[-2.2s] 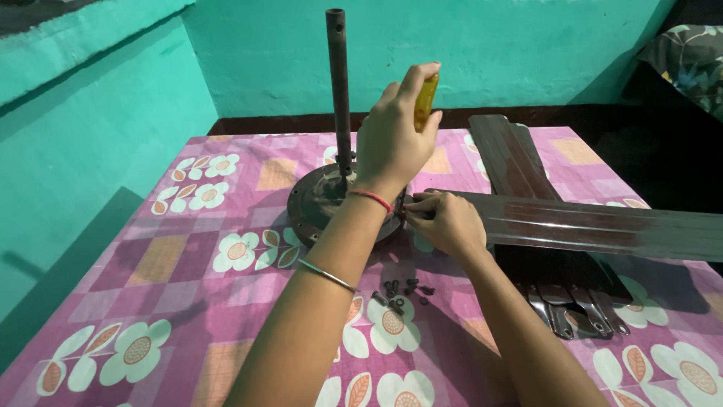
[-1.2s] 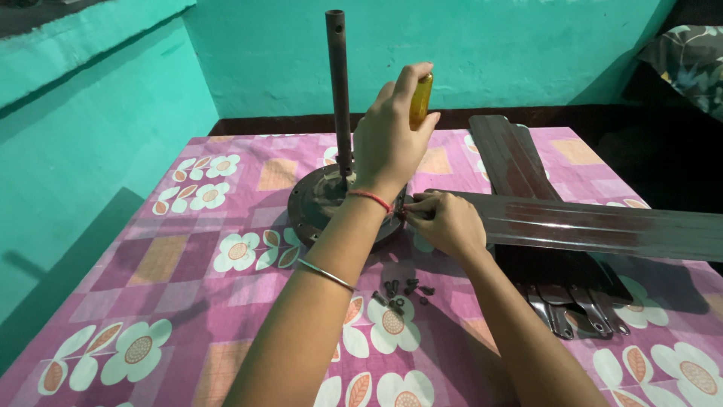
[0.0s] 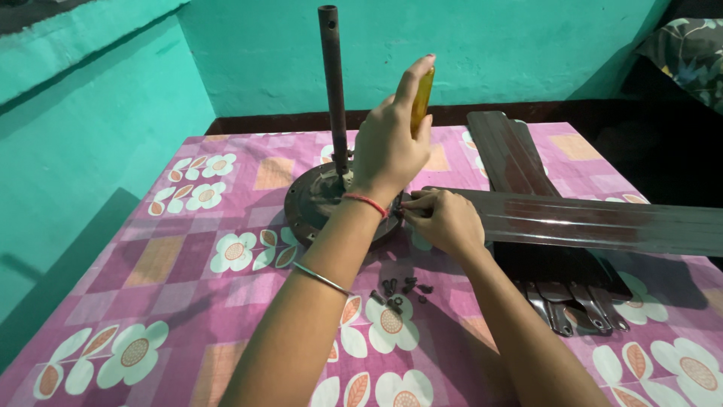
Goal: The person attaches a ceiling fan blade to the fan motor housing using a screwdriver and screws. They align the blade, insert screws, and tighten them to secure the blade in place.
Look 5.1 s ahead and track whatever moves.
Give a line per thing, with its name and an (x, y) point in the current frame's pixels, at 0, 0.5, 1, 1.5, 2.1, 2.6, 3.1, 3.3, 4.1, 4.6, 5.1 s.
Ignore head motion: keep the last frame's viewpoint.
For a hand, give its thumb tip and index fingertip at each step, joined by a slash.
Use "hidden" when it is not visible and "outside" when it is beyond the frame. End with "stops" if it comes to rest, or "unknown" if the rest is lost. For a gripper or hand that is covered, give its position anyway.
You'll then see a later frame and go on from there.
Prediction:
yellow-handled screwdriver: (418, 113) (416, 113) (419, 112) (420, 113) (422, 113) (420, 111) (418, 112) (421, 113) (416, 122) (364, 127) (321, 164)
left hand: (432, 114)/(429, 53) (433, 116)/(424, 58) (431, 115)/(431, 54) (438, 117)/(430, 59) (437, 117)/(431, 58) (430, 114)/(432, 52) (434, 116)/(429, 55) (431, 117)/(433, 54) (432, 122)/(423, 69) (379, 119)/(337, 76) (313, 149)/(261, 130)

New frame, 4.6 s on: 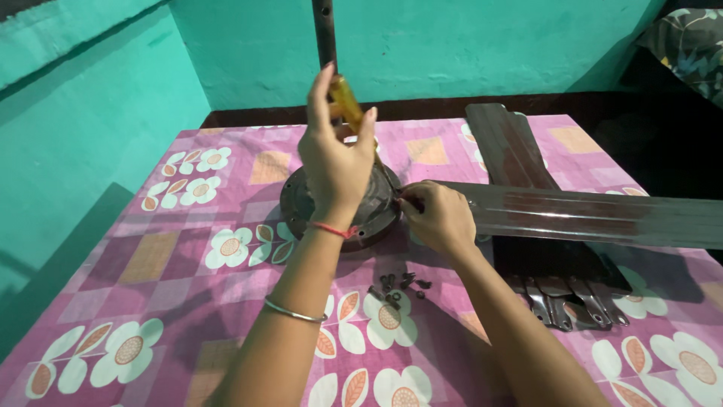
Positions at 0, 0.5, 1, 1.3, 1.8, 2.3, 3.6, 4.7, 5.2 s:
yellow-handled screwdriver: (357, 122) (314, 160) (346, 180) (367, 193) (348, 192) (315, 196) (340, 145) (397, 115) (414, 104)
dark brown fan blade: (584, 216) (579, 216) (579, 217) (576, 217) (571, 215) (569, 218) (575, 213) (581, 216) (579, 218)
left hand: (372, 113)/(328, 69) (305, 145)/(250, 126) (344, 161)/(301, 134) (373, 175)/(343, 141) (345, 171)/(313, 141) (298, 174)/(270, 153) (350, 132)/(308, 96) (417, 119)/(399, 55) (421, 102)/(424, 46)
right hand: (400, 203)/(404, 195) (403, 205)/(400, 194) (421, 194)/(413, 183) (420, 190)/(419, 182) (397, 210)/(394, 202) (397, 268)/(390, 258) (393, 225)/(407, 183) (407, 222)/(405, 189) (416, 229)/(405, 190)

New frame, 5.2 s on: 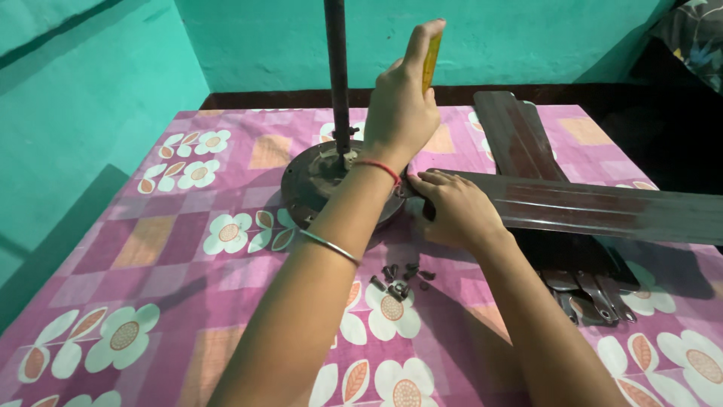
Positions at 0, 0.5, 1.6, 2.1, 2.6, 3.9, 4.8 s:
yellow-handled screwdriver: (426, 85) (418, 84) (392, 91) (400, 93) (408, 90) (416, 93) (414, 87)
dark brown fan blade: (594, 209) (593, 215) (575, 161) (530, 128) (579, 162) stops
left hand: (433, 83)/(441, 21) (428, 85)/(428, 28) (409, 90)/(392, 29) (413, 92)/(405, 28) (425, 86)/(413, 19) (435, 92)/(431, 23) (433, 83)/(431, 12)
right hand: (422, 217)/(412, 176) (419, 215)/(412, 178) (479, 203)/(471, 164) (485, 171)/(488, 160) (494, 175)/(484, 175) (484, 181)/(488, 175) (484, 182)/(488, 177)

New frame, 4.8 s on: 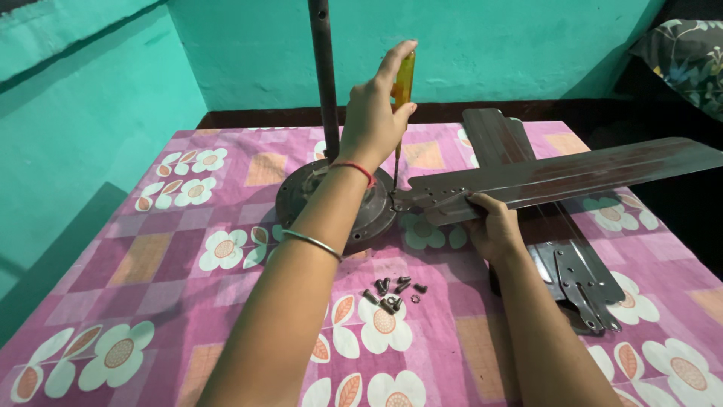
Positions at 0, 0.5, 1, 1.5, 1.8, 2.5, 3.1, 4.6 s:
left hand: (419, 102)/(415, 38) (422, 106)/(417, 48) (426, 102)/(421, 49) (422, 96)/(417, 45) (422, 100)/(425, 43) (434, 98)/(435, 50) (422, 95)/(414, 47) (417, 97)/(406, 52)

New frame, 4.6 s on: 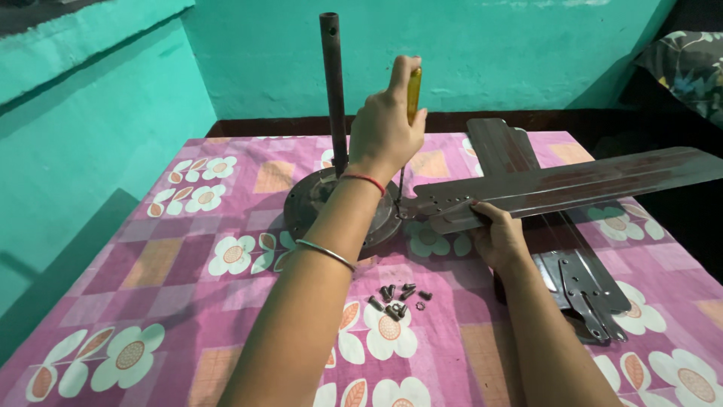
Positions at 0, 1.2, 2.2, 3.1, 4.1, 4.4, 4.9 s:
left hand: (424, 110)/(414, 68) (427, 114)/(424, 66) (434, 105)/(424, 66) (429, 106)/(431, 59) (429, 110)/(420, 63) stops

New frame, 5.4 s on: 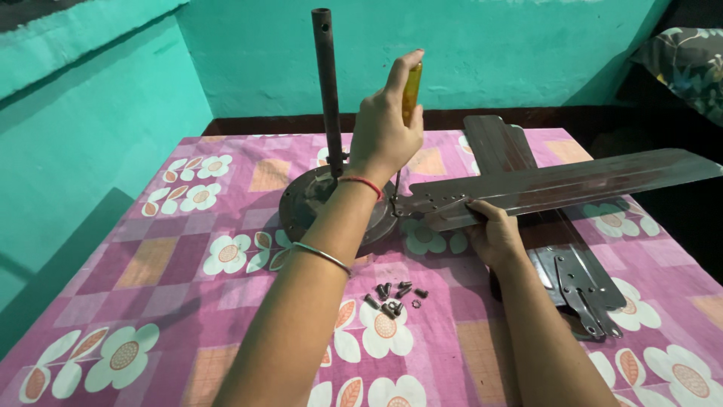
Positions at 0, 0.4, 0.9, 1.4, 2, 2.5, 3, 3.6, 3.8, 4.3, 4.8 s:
left hand: (424, 105)/(421, 52) (425, 106)/(421, 54) (429, 104)/(420, 54) (425, 106)/(414, 55) (423, 100)/(419, 51) (413, 103)/(404, 54) (417, 111)/(415, 49) (426, 110)/(417, 50) (424, 110)/(419, 49) (421, 111)/(408, 52) (417, 112)/(411, 51)

